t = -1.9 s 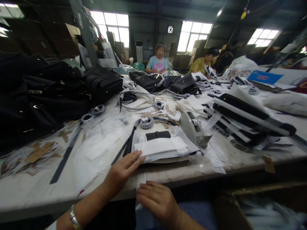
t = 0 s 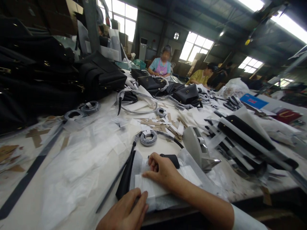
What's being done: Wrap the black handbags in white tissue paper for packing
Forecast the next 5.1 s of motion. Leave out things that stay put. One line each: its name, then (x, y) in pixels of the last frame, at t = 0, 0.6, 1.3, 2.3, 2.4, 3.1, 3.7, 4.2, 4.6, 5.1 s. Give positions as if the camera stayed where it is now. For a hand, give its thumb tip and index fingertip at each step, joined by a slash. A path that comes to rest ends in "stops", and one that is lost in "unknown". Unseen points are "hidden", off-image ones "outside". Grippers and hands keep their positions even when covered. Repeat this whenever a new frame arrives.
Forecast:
black handbag wrapped in white tissue: (161, 180) (166, 182) (170, 185) (170, 184) (170, 183) (161, 180) (161, 178) (162, 180) (164, 182) (163, 179)
white tissue paper strip: (151, 183) (147, 184) (149, 184) (148, 181) (148, 181) (145, 181) (146, 178) (146, 177) (146, 178) (146, 174)
left hand: (141, 206)/(146, 195) (136, 208)/(152, 190) (139, 204)/(151, 190) unknown
right hand: (143, 176)/(148, 167) (182, 160)/(182, 155) (214, 149)/(214, 151) (228, 185)/(224, 185) (224, 192)/(217, 192) (147, 177)/(147, 175) (142, 174)/(146, 162) (143, 164)/(146, 158) (144, 171)/(146, 160) (143, 157)/(145, 157)

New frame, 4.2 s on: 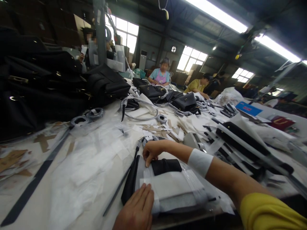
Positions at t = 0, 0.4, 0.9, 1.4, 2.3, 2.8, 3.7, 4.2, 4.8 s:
black handbag wrapped in white tissue: (166, 183) (167, 184) (166, 182) (170, 185) (159, 173) (160, 175) (159, 163) (162, 158) (162, 158)
white tissue paper strip: (150, 181) (150, 182) (149, 179) (152, 190) (145, 184) (151, 193) (158, 184) stops
left hand: (142, 206)/(154, 191) (141, 210)/(154, 193) (142, 207)/(153, 192) (135, 185)/(137, 172) (136, 176)/(123, 154) (146, 200)/(131, 172) (137, 193)/(126, 159) outside outside
right hand: (146, 169)/(149, 163) (148, 175)/(148, 165) (146, 162)/(148, 162) (207, 176)/(202, 166) (192, 163)/(190, 150) (189, 162)/(189, 149) (169, 175)/(159, 163) unknown

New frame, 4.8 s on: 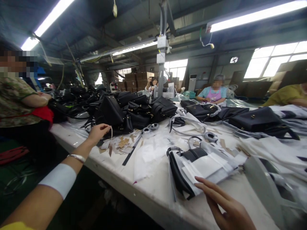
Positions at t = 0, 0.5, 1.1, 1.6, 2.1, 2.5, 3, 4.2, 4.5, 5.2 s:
black handbag wrapped in white tissue: (201, 166) (201, 166) (201, 166) (201, 166) (201, 166) (201, 166) (201, 166) (194, 170) (193, 170) (191, 167)
paper hang tag with string: (111, 147) (144, 139) (195, 186) (205, 190) (219, 203) (225, 222) outside (181, 156) (178, 153) (178, 153)
left hand: (112, 127)/(111, 128) (138, 114)/(137, 116) (196, 139)/(192, 140) (208, 149)/(201, 148) (215, 151)/(205, 152) (218, 154)/(213, 154) (245, 190)/(236, 190) (172, 154)/(173, 153) (174, 151)/(175, 151) (168, 150)/(168, 148)
right hand: (208, 197)/(195, 186) (178, 156)/(171, 146) (192, 179)/(191, 163) (211, 191)/(209, 186) (235, 205)/(229, 192) (227, 218)/(221, 201) (233, 216)/(226, 186) (180, 151)/(179, 154) (176, 150)/(176, 152) (173, 146)/(175, 152)

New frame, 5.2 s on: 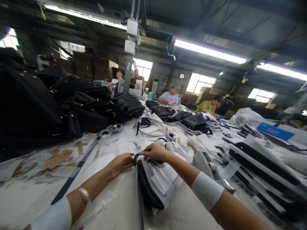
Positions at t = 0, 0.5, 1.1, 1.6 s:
paper hang tag with string: (147, 160) (147, 159) (136, 153) (135, 155)
left hand: (135, 159)/(135, 155) (126, 156)/(127, 152) (130, 153)/(128, 145) (130, 151)/(127, 143)
right hand: (142, 154)/(144, 159) (147, 164)/(144, 151) (137, 151)/(136, 145) (136, 157)/(133, 143)

